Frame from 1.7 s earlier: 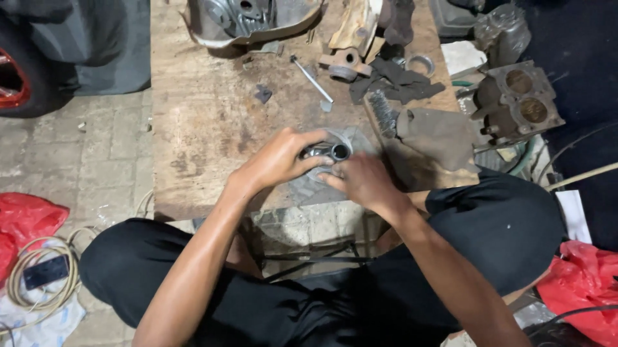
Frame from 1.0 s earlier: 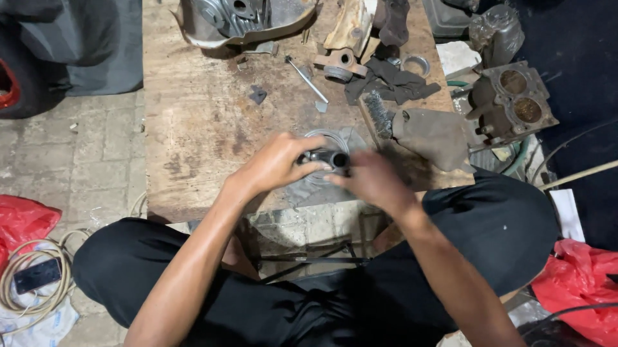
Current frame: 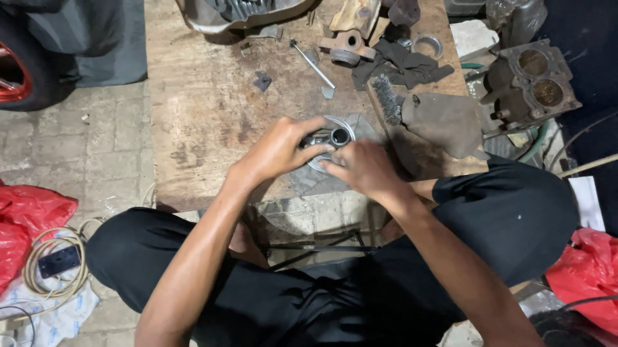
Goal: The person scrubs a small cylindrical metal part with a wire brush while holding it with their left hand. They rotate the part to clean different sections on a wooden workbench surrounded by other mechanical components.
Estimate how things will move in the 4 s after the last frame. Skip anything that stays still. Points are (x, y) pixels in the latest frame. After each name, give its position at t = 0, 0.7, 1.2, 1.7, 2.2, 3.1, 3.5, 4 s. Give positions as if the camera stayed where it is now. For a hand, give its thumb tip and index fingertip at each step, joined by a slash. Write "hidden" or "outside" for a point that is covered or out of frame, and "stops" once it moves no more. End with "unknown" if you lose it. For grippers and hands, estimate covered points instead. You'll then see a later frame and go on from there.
right hand: (325, 169)/(339, 172) (332, 169)/(353, 165) (327, 169)/(343, 164) (325, 170)/(340, 170) (331, 168)/(343, 160) (332, 169)/(346, 166) (329, 168)/(343, 167) (336, 166)/(351, 166)

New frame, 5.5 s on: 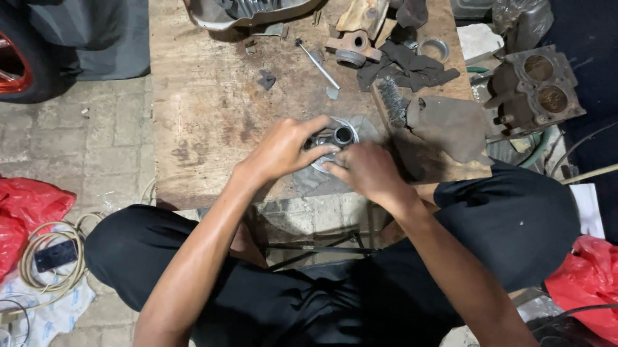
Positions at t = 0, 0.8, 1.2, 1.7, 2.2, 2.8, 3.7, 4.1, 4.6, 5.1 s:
right hand: (329, 171)/(345, 177) (331, 171)/(350, 172) (332, 168)/(351, 172) (328, 168)/(345, 174) (329, 167)/(345, 172) (341, 164)/(357, 167) (342, 165)/(357, 169) (340, 163)/(356, 174) (331, 169)/(350, 170) (326, 168)/(348, 172)

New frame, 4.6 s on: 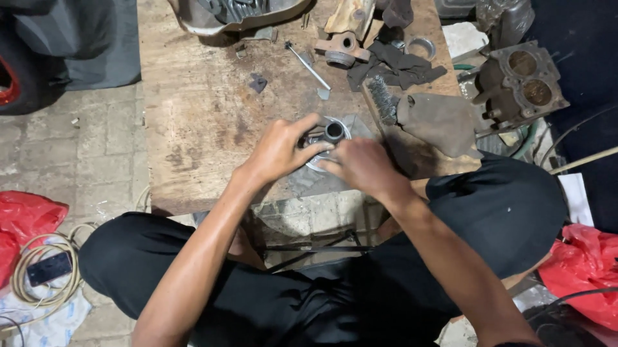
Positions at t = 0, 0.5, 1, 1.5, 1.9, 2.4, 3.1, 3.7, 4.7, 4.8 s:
right hand: (322, 168)/(341, 168) (317, 167)/(339, 170) (323, 167)/(345, 170) (330, 167)/(351, 163) (330, 167)/(349, 167) (335, 160)/(351, 163) (322, 167)/(335, 170) (334, 162)/(351, 162) (320, 167)/(337, 170) (323, 168)/(338, 175)

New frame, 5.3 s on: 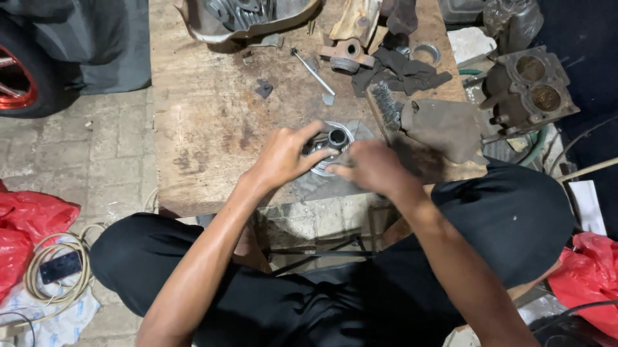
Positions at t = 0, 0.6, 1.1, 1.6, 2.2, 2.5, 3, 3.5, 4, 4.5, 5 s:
small dark abrasive piece: hidden hidden hidden hidden (372, 158) (369, 155) (365, 156) (363, 167) (352, 166) stops
right hand: (329, 171)/(352, 167) (328, 171)/(352, 167) (324, 171)/(344, 168) (322, 171)/(340, 169) (359, 156)/(359, 155) (362, 149)/(364, 165) (352, 155)/(352, 153) (348, 163)/(351, 165) (342, 168)/(344, 166) (340, 168)/(349, 166) (341, 170)/(352, 163)

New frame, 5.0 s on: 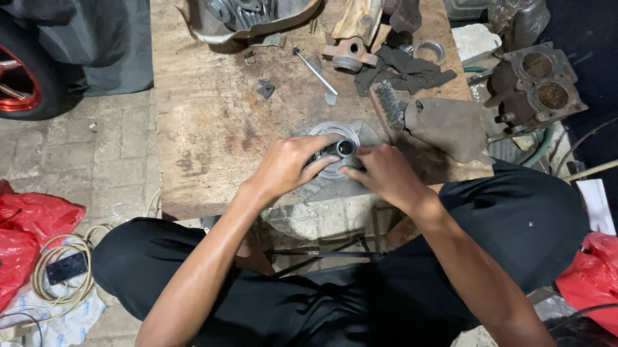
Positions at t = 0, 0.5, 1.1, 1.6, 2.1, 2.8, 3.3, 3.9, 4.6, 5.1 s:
right hand: (345, 171)/(356, 164) (339, 175)/(360, 168) (344, 175)/(359, 166) (337, 174)/(353, 168) (336, 176)/(353, 166) (337, 174)/(351, 155) (330, 173)/(349, 165) (340, 171)/(358, 162) (330, 173)/(350, 163) (323, 173)/(349, 179)

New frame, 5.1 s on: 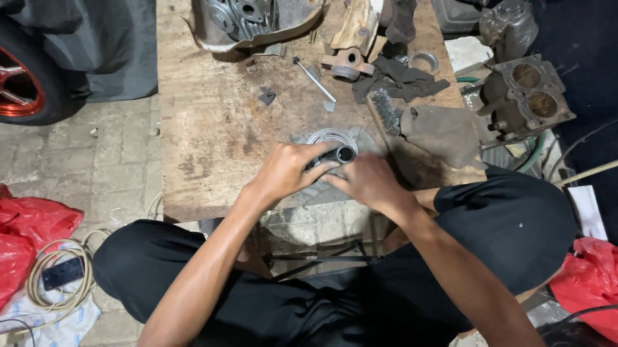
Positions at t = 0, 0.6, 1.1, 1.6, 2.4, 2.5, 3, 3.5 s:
right hand: (325, 179)/(350, 185) (340, 178)/(360, 182) (342, 177)/(360, 173) (342, 174)/(359, 174) (344, 173)/(358, 174) (344, 175)/(358, 176) (340, 179)/(356, 184) (333, 181)/(352, 186)

